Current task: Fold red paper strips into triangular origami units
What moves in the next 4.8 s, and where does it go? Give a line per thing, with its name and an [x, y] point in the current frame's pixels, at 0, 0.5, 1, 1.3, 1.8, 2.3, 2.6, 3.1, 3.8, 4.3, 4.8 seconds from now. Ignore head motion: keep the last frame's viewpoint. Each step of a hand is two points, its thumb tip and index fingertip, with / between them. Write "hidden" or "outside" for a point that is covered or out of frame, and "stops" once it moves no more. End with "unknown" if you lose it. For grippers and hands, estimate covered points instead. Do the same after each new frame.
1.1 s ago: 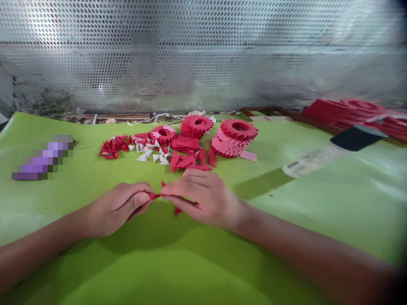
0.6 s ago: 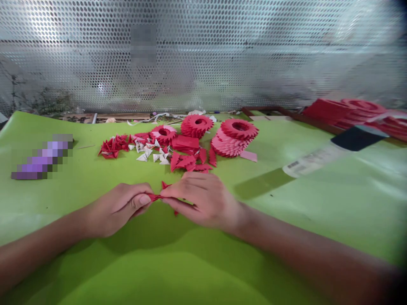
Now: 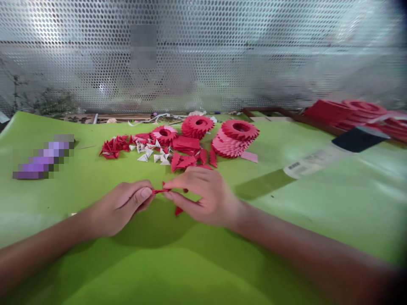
red folded paper piece: [158, 191] [158, 192] [158, 193] [159, 193] [161, 193] [152, 186] [151, 184] [154, 192] [155, 195] stops
red triangular origami unit: [178, 211] [178, 211] [178, 211] [178, 211] [178, 211] [178, 211] [178, 218] [172, 225] [170, 209] [169, 198] [169, 189]
left hand: [152, 188]/[141, 212] [157, 192]/[151, 206] [157, 194]/[150, 199] [156, 197]/[158, 194] [158, 199]/[160, 195] [152, 186]/[148, 196] [151, 187]/[147, 195] [154, 193]/[156, 195] [154, 195]/[155, 198] stops
right hand: [163, 195]/[163, 189] [163, 191]/[162, 193] [164, 192]/[164, 196] [162, 188]/[162, 195] [162, 189]/[162, 195] [181, 190]/[177, 193] [183, 208]/[174, 209] [176, 209]/[176, 207] [172, 220]/[171, 219] [169, 203]/[169, 202] [169, 191]/[164, 190]

